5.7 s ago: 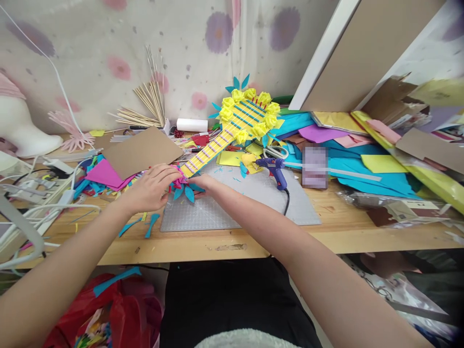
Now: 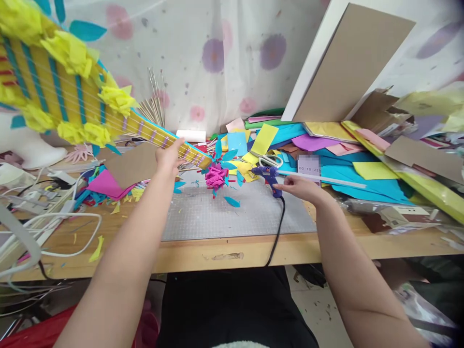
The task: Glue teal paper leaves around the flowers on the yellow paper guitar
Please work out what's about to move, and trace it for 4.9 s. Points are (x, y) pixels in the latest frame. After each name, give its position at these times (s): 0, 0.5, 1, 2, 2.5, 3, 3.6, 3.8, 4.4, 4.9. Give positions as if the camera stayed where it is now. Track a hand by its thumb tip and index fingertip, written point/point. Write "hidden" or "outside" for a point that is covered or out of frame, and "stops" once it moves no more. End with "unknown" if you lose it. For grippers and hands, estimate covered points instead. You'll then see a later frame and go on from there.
yellow paper guitar with flowers: (122, 120) (131, 125) (150, 113) (185, 90) (187, 81) (194, 89) stops
purple hot glue gun: (269, 176) (269, 172) (273, 168) (271, 157) (262, 161) (258, 156) (233, 170) stops
left hand: (183, 140)/(174, 138) (190, 147)/(179, 145) unknown
right hand: (270, 186)/(282, 192) (263, 179)/(268, 180) (265, 175)/(269, 176) (266, 167)/(268, 166) (257, 170)/(262, 167) (253, 162)/(258, 161) (228, 177)/(233, 178) (228, 178)/(234, 177) stops

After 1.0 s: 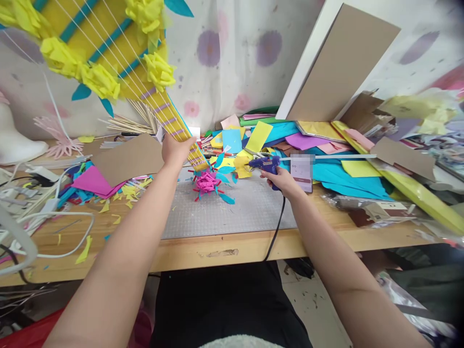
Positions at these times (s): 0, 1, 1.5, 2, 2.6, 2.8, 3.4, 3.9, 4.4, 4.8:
yellow paper guitar with flowers: (142, 106) (180, 83) (182, 74) (189, 83) stops
purple hot glue gun: (268, 166) (266, 155) (257, 159) (253, 153) (228, 168) stops
right hand: (260, 173)/(263, 174) (260, 165)/(263, 164) (252, 168)/(257, 165) (248, 160)/(253, 159) (223, 175)/(229, 176) (223, 175)/(229, 174) (223, 175)/(227, 173) (223, 175)/(228, 172) (221, 177)/(227, 174) (223, 177)/(231, 175)

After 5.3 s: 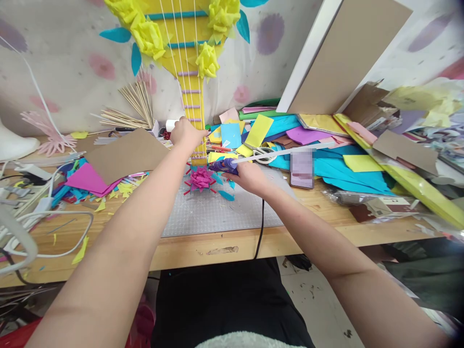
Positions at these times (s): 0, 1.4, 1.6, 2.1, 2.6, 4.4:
yellow paper guitar with flowers: (188, 73) (184, 74) (184, 74) (177, 73) (123, 81) hidden
purple hot glue gun: (226, 166) (226, 167) (227, 168) (233, 166) (251, 169) (267, 172)
left hand: (210, 133)/(192, 122) (207, 134)/(190, 121) (207, 134)/(191, 121) (202, 133)/(185, 123) (172, 124)/(160, 116) unknown
right hand: (222, 173)/(230, 171) (222, 174)/(229, 171) (223, 174)/(231, 173) (230, 172)/(233, 171) (247, 174)/(249, 174) (260, 178)/(268, 177)

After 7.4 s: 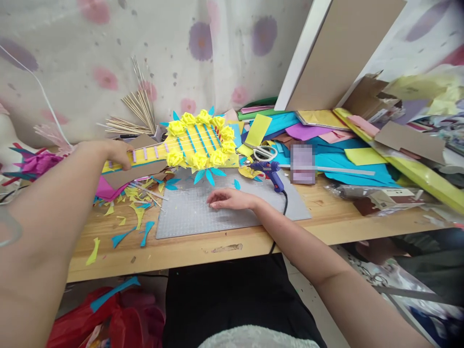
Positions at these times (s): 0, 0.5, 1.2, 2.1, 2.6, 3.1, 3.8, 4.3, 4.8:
teal paper leaf: (173, 181) (173, 181) (173, 181) (173, 181) (158, 177) (140, 171) (200, 180) (198, 183) (203, 185)
teal paper leaf: (172, 187) (172, 187) (172, 187) (172, 187) (172, 187) (182, 187) (237, 170) (216, 171) (214, 178)
left hand: (141, 159)/(133, 154) (146, 147)/(139, 148) (150, 162)/(151, 156) (168, 186)/(171, 183) unknown
right hand: (210, 207)/(209, 205) (214, 198)/(214, 197) (224, 185)/(225, 187) (272, 190)/(281, 199) (195, 192)/(192, 192) (192, 191)/(188, 192) (231, 174)/(232, 173) (223, 183)/(221, 180) (222, 186)/(221, 186)

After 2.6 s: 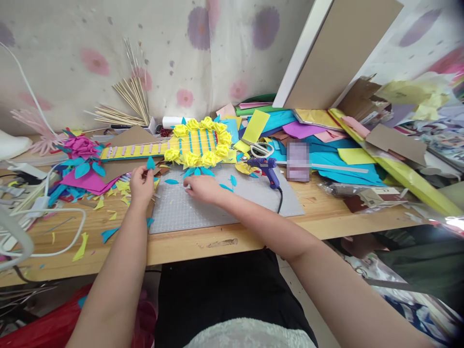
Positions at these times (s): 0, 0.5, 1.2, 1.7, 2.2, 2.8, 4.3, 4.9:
teal paper leaf: (152, 170) (133, 163) (196, 174) (194, 177) (199, 179) (202, 181) (209, 187) (211, 185)
teal paper leaf: (171, 182) (178, 181) (235, 165) (213, 166) (210, 173) (212, 174) (214, 171) (216, 169)
right hand: (190, 187)/(188, 187) (187, 187)/(183, 187) (227, 170)/(229, 169) (219, 179)/(217, 176) (218, 182)/(217, 181) (219, 181)/(216, 180) stops

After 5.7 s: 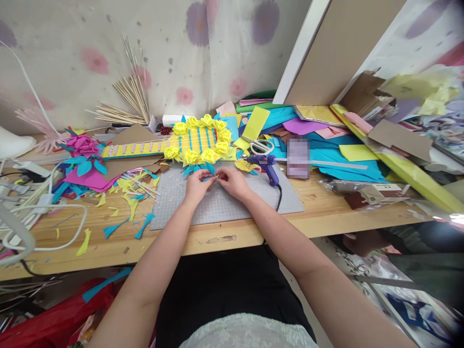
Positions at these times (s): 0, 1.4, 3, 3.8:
teal paper leaf: (207, 178) (191, 169) (187, 161) (198, 176)
teal paper leaf: (211, 171) (194, 170) (189, 162) (199, 177)
white-handled scissors: (259, 147) (259, 147) hidden (214, 167)
left hand: (217, 178)/(212, 173) (204, 171)/(194, 170) (201, 159)/(193, 160) (200, 165)/(197, 162)
right hand: (218, 180)/(214, 177) (229, 176)/(229, 174) unknown

